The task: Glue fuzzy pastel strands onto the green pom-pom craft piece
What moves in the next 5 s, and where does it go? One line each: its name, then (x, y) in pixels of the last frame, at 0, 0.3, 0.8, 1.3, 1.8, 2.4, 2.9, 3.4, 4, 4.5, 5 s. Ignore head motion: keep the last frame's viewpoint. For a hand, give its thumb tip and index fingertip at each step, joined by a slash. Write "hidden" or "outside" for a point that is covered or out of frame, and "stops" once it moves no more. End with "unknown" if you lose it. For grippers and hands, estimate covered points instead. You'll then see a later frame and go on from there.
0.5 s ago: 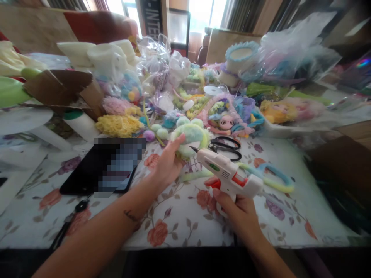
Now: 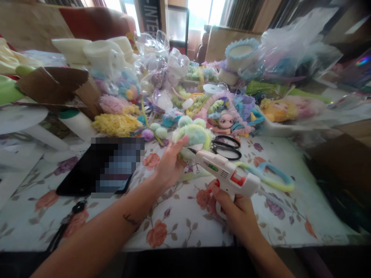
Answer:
white hot glue gun: (227, 175) (226, 173) (229, 173) (228, 172) (235, 170) (236, 170) (235, 170) (236, 170) (237, 170) (228, 171) (233, 170)
left hand: (190, 134)/(187, 129) (191, 134)/(188, 129) (189, 134)/(184, 129) (187, 135)/(183, 129) (187, 134)/(184, 128) (185, 134)/(183, 127) (185, 134)/(185, 126) (185, 133)/(182, 125) stops
right hand: (208, 188)/(208, 201) (208, 188)/(209, 205) (212, 182)/(213, 205) (212, 183)/(212, 205) (216, 180)/(216, 202) (218, 178)/(217, 195) (218, 179)/(218, 202) (218, 180)/(217, 198) (218, 180)/(217, 201) (212, 182)/(215, 204) (214, 182)/(213, 199)

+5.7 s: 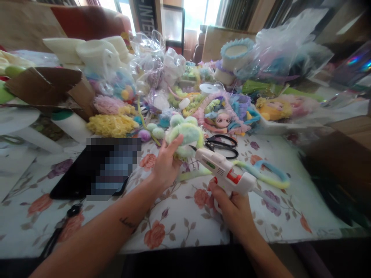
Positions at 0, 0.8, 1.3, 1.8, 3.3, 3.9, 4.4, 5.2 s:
green pom-pom craft piece: (184, 137) (184, 136) (184, 136) (184, 136) (182, 137) (175, 136) (176, 136) (168, 132)
white hot glue gun: (225, 171) (219, 172) (219, 172) (220, 172) (227, 168) (310, 160) (298, 149) (304, 150)
left hand: (184, 133)/(177, 125) (183, 136)/(179, 127) (183, 133)/(179, 127) (181, 134)/(178, 126) (180, 133)/(176, 124) (174, 131)/(171, 122) (176, 132)/(172, 123) (164, 125)/(167, 119)
right hand: (208, 184)/(210, 203) (205, 188)/(206, 203) (205, 189)/(207, 204) (205, 188)/(206, 203) (212, 179)/(212, 192) (283, 165)/(282, 180) (284, 154)/(287, 161) (182, 177)/(183, 181)

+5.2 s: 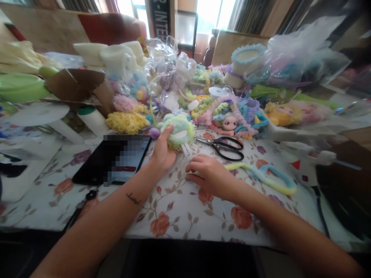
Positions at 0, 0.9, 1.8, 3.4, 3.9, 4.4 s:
green pom-pom craft piece: (177, 131) (191, 141) (193, 144) stops
fuzzy yellow-green and blue strand: (250, 168) (269, 173) (271, 173) (271, 172) (273, 173) (278, 172)
left hand: (174, 124)/(177, 119) (195, 137)/(195, 130) (220, 164)/(222, 153) unknown
right hand: (188, 174)/(189, 178) (220, 151)/(226, 158) (215, 159)/(219, 166) (219, 158)/(219, 156) (221, 158)/(220, 157) (225, 147)/(224, 145)

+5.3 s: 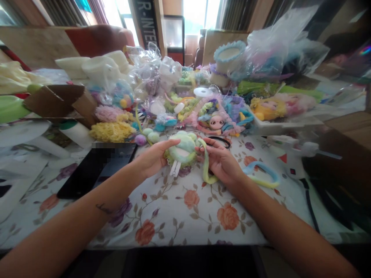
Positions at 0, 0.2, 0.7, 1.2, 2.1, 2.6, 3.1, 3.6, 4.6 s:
green pom-pom craft piece: (183, 148) (182, 148) (169, 144) (169, 146) (173, 147) (183, 160) (185, 162) (186, 161) (187, 167)
fuzzy yellow-green and blue strand: (248, 177) (250, 175) (247, 179) (247, 165) (209, 173) (217, 169) (216, 169) (219, 169) (241, 172)
left hand: (182, 139)/(186, 141) (179, 136)/(186, 137) (161, 135)/(168, 131) (163, 138)/(170, 133) (165, 139)/(175, 136) (180, 152)/(186, 158) (183, 154)/(189, 159) (183, 153)/(191, 158) (187, 159)/(193, 161)
right hand: (203, 147)/(206, 141) (205, 144)/(206, 138) (216, 167)/(215, 165) (205, 172)/(205, 175) (202, 146)/(208, 153) (208, 145)/(211, 152) (207, 136)/(211, 144) (211, 132)/(220, 142) (191, 154)/(195, 161)

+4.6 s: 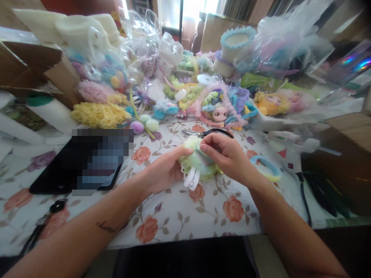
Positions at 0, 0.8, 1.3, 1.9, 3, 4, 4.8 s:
green pom-pom craft piece: (199, 158) (197, 158) (196, 158) (196, 159) (190, 136) (195, 135) (193, 136)
fuzzy yellow-green and blue strand: (258, 165) (254, 167) (254, 167) (253, 170) (252, 168) (254, 170) (248, 172)
left hand: (194, 150)/(201, 153) (196, 150)/(200, 152) (197, 151)/(200, 154) (199, 151)/(199, 153) (194, 148)/(191, 126) (198, 152)/(192, 129) (201, 151)/(195, 129)
right hand: (201, 144)/(205, 152) (202, 148)/(204, 154) (201, 150)/(204, 157) (198, 152)/(202, 158) (200, 155)/(204, 154) (207, 159)/(202, 172) (202, 154)/(211, 163)

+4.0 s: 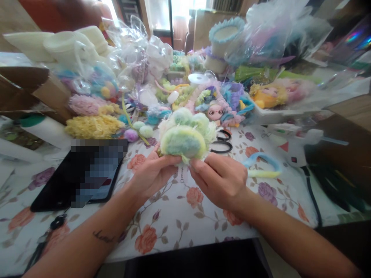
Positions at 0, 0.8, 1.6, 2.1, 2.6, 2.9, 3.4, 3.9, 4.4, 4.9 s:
green pom-pom craft piece: (185, 139) (184, 141) (181, 144) (179, 143) (179, 142) (179, 142) (177, 142) (179, 146) (179, 146) (186, 146)
fuzzy yellow-green and blue strand: (249, 172) (244, 174) (240, 174) (242, 175) (241, 173) (242, 173) (239, 175) (243, 174) (244, 173) (249, 176)
left hand: (189, 157)/(183, 134) (192, 156)/(187, 132) (192, 162)/(185, 142) (192, 159)/(186, 140) (193, 157)/(181, 155) (191, 159)/(184, 142) (189, 155)/(183, 138) (190, 158)/(183, 141) (189, 157)/(181, 136) (170, 148)/(162, 136)
right hand: (200, 163)/(196, 177) (195, 157)/(205, 167) (192, 158)/(203, 167) (190, 156)/(201, 166) (193, 167)/(189, 177) (196, 157)/(201, 165) (186, 157)/(198, 162) (189, 155)/(199, 159) (187, 159)/(197, 137) (191, 154)/(191, 137)

